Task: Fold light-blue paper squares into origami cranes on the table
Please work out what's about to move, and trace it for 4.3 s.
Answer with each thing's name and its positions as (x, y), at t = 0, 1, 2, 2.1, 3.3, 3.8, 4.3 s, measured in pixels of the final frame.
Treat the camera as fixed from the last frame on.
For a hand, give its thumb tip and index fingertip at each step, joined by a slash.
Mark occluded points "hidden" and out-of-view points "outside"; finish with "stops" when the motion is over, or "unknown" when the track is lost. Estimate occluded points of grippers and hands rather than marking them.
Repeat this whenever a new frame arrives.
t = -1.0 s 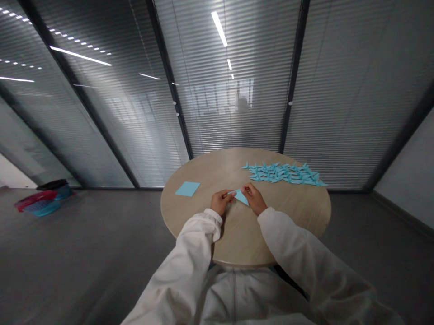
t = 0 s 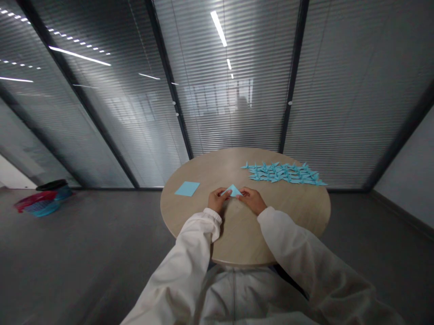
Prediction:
light-blue folded origami paper: (233, 191) (231, 192) (234, 203) (232, 202) (231, 193) stops

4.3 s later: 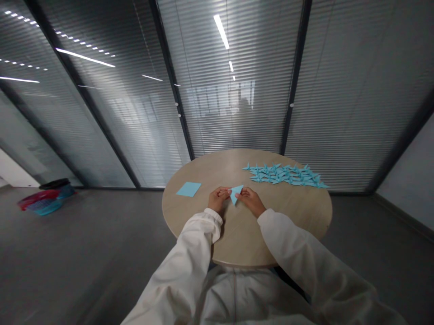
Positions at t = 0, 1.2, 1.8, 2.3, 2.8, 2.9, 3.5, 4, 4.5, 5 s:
left hand: (232, 191)/(230, 190) (234, 192)/(233, 189) (235, 194)/(234, 189) (233, 193)/(232, 191) (233, 192)/(232, 190) (232, 192)/(232, 190) (235, 194)/(233, 188) (234, 193)/(234, 190) (236, 196)/(235, 194) (239, 202)/(236, 191)

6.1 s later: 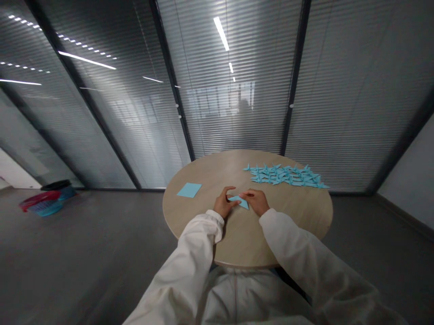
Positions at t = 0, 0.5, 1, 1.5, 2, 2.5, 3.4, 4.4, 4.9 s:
light-blue folded origami paper: (241, 201) (240, 202) (234, 193) (238, 197) (237, 198) (237, 201) (236, 199) (238, 204) (235, 198)
left hand: (241, 203)/(235, 190) (241, 202)/(235, 194) (232, 192)/(232, 189) (234, 195)/(236, 191) (234, 196)/(235, 194) (238, 196)/(236, 194) (238, 198)/(236, 196) (238, 198)/(236, 199) (239, 199)/(234, 199)
right hand: (239, 195)/(239, 196) (240, 195)/(240, 197) (240, 195)/(238, 193) (239, 196)/(238, 195) (239, 196)/(239, 196) (239, 196)/(240, 195) (238, 202)/(237, 202) stops

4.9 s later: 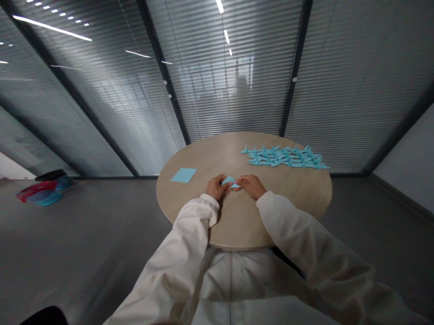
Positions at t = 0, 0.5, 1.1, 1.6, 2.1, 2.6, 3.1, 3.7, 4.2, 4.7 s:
light-blue folded origami paper: (231, 182) (231, 180) (232, 177) (232, 176) (231, 178) (234, 177) (236, 176) (232, 175) (231, 174) (237, 165)
left hand: (234, 184)/(229, 184) (232, 180)/(229, 183) (228, 175)/(227, 178) (233, 183)/(228, 169) (231, 178)/(230, 172) (230, 177)/(228, 168) (228, 175)/(228, 169) (224, 173)/(225, 175) (221, 171)/(220, 178) (222, 173)/(224, 175)
right hand: (236, 182)/(235, 186) (236, 180)/(235, 185) (239, 177)/(238, 182) (238, 178)/(239, 183) (234, 178)/(237, 174) (239, 177)/(239, 174) (242, 178)/(239, 175) (240, 176)/(238, 176) (239, 175)/(238, 176) (245, 170)/(243, 170)

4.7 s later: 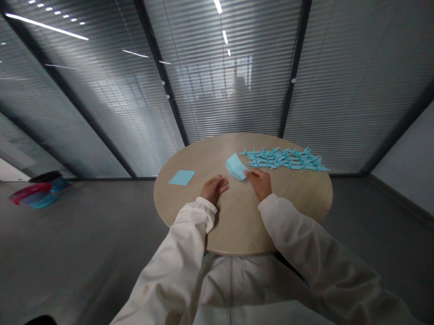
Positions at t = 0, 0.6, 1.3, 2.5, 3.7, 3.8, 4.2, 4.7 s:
light-blue folded origami paper: (237, 167) (226, 174) (229, 174) stops
left hand: (221, 175)/(223, 177) (226, 176)/(225, 177) (226, 177)/(228, 177) (229, 180)/(226, 176) (229, 179)/(227, 178) (227, 178)/(225, 179) (224, 176)/(223, 177) (228, 180)/(224, 178)
right hand: (244, 172)/(242, 172) (233, 188)/(228, 186) (234, 181)/(238, 181) (235, 182)/(238, 177) (234, 184)/(235, 180) stops

